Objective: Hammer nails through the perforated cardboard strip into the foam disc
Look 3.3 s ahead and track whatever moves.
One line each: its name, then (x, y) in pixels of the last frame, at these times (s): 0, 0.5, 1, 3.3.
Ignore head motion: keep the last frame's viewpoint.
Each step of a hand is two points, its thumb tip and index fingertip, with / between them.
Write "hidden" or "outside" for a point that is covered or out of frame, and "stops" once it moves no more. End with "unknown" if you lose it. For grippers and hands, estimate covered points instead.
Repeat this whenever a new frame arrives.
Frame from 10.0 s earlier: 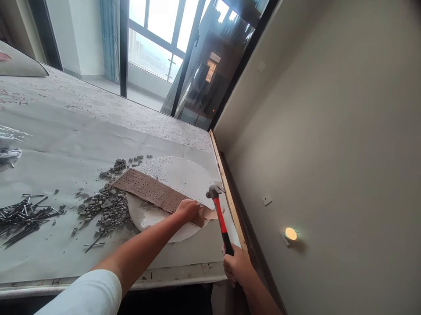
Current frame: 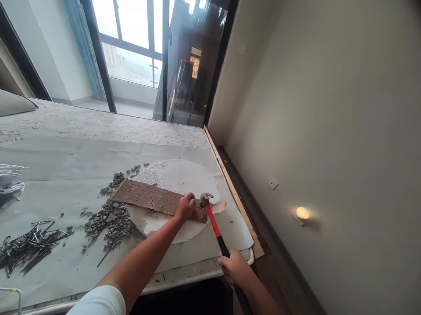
claw hammer with red and black handle: (218, 234) (223, 241) (233, 295) (247, 274)
left hand: (192, 201)/(194, 202) (176, 225)/(181, 225) (104, 265)/(106, 264) (210, 197)/(204, 206)
right hand: (219, 258)/(221, 255) (217, 273)/(221, 272) outside (248, 314)/outside

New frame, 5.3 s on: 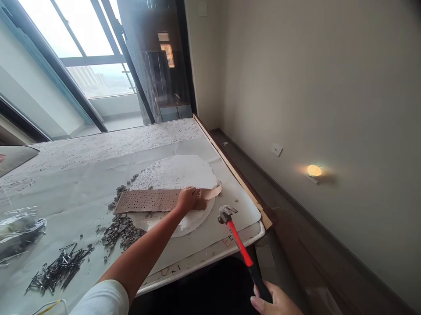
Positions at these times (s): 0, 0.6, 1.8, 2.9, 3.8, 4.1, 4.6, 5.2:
claw hammer with red and black handle: hidden (245, 250) (218, 210) (219, 209) (208, 239) (163, 254) stops
left hand: (200, 190)/(197, 198) (200, 192)/(199, 200) (195, 195)/(200, 197) (193, 196)/(198, 198) (158, 188)/(164, 187) (124, 224)/(132, 222) (145, 240)/(153, 236) (180, 209)/(176, 198)

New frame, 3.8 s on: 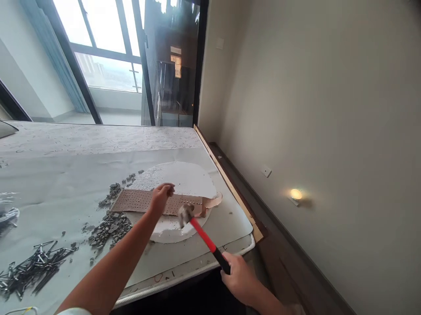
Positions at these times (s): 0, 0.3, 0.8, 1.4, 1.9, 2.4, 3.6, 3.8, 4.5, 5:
claw hammer with red and black handle: (210, 244) (160, 258) stops
left hand: (170, 189)/(175, 189) (140, 219)/(146, 218) (152, 238)/(159, 236) (184, 213)/(180, 202) (186, 216)/(181, 204) (186, 218)/(182, 206) (185, 216)/(181, 204) (181, 214)/(181, 205) (181, 214)/(182, 205) unknown
right hand: (222, 272)/(221, 271) (183, 275)/(180, 263) (172, 269)/(172, 262) (212, 233)/(212, 229) (206, 208)/(206, 209) (206, 210)/(206, 209) (184, 211)/(184, 212) (181, 212)/(181, 211) (205, 212)/(204, 210) (205, 216)/(205, 208)

